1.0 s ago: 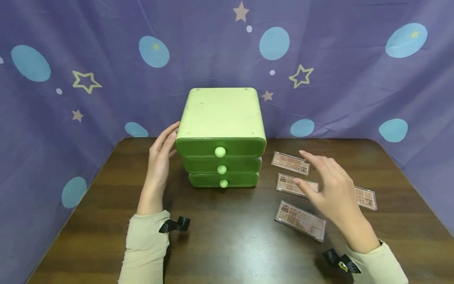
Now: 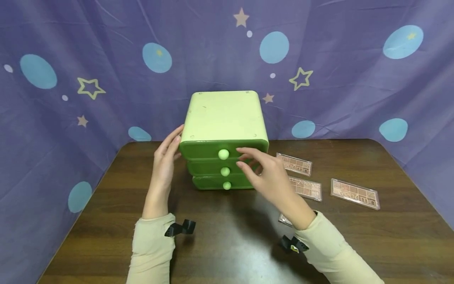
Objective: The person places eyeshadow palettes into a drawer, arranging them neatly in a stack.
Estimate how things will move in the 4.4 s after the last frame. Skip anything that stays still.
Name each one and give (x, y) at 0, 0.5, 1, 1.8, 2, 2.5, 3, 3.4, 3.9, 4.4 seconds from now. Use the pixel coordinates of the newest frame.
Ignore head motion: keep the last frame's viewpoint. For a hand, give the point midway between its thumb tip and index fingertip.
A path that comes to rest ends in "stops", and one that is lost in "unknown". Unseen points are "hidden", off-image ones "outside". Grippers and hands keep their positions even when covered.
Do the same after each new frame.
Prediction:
green drawer with round knob: (224, 150) (224, 149) (224, 150) (224, 159) (224, 163) (224, 170) (224, 175) stops
right hand: (233, 157) (217, 156) (218, 157) (218, 173) (218, 178) (218, 190) (218, 201) (219, 205) (219, 207) (230, 218)

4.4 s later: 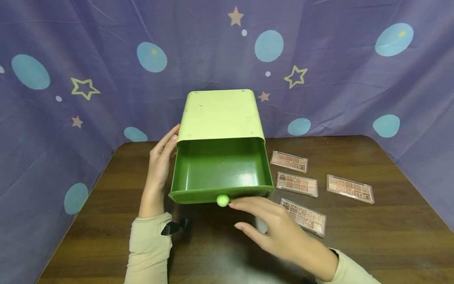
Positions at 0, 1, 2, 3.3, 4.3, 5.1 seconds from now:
clear-cased eyeshadow palette: (302, 217) (302, 217) (301, 217) (313, 191) (269, 165) (226, 163)
right hand: (228, 215) (297, 212) (296, 218) (310, 194) (272, 171) (226, 169)

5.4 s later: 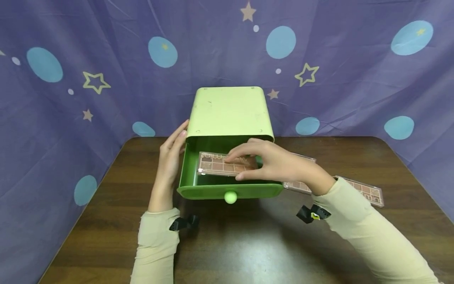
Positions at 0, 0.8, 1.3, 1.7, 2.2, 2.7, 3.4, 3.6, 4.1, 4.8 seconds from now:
right hand: (226, 171) (226, 171) (227, 169) (245, 162) (286, 159) (309, 170) (311, 178) (308, 181) (301, 185) (303, 184)

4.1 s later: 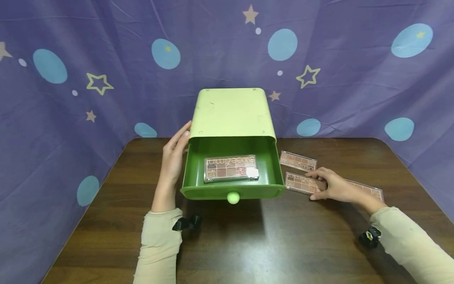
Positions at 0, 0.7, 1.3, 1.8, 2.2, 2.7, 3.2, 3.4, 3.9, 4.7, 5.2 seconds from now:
clear-cased eyeshadow palette: (306, 185) (307, 183) (314, 177) (323, 176) (328, 169) (324, 166) (300, 161) (287, 161) (265, 158) (241, 164) (234, 166)
right hand: (302, 186) (305, 185) (311, 180) (322, 179) (329, 176) (326, 173) (300, 167) (288, 166) (266, 163) (242, 168) (232, 169)

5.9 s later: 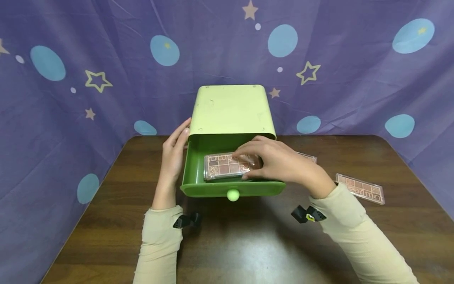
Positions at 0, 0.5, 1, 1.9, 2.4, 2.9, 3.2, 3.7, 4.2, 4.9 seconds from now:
right hand: (233, 169) (238, 162) (278, 153) (325, 160) (343, 172) (351, 178) (354, 183) (351, 188) (348, 189) (347, 184)

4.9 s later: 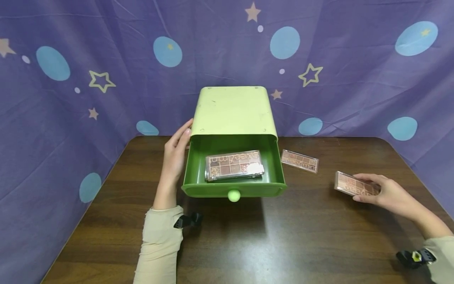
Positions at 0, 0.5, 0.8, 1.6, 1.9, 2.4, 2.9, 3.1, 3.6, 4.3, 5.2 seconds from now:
clear-cased eyeshadow palette: (358, 187) (352, 184) (347, 182) (336, 176) (325, 169) (298, 160) (273, 159) (263, 159) (244, 162) (235, 164) (232, 162)
right hand: (349, 187) (342, 183) (338, 184) (327, 178) (316, 172) (289, 164) (263, 162) (253, 162) (233, 166) (224, 169) (232, 160)

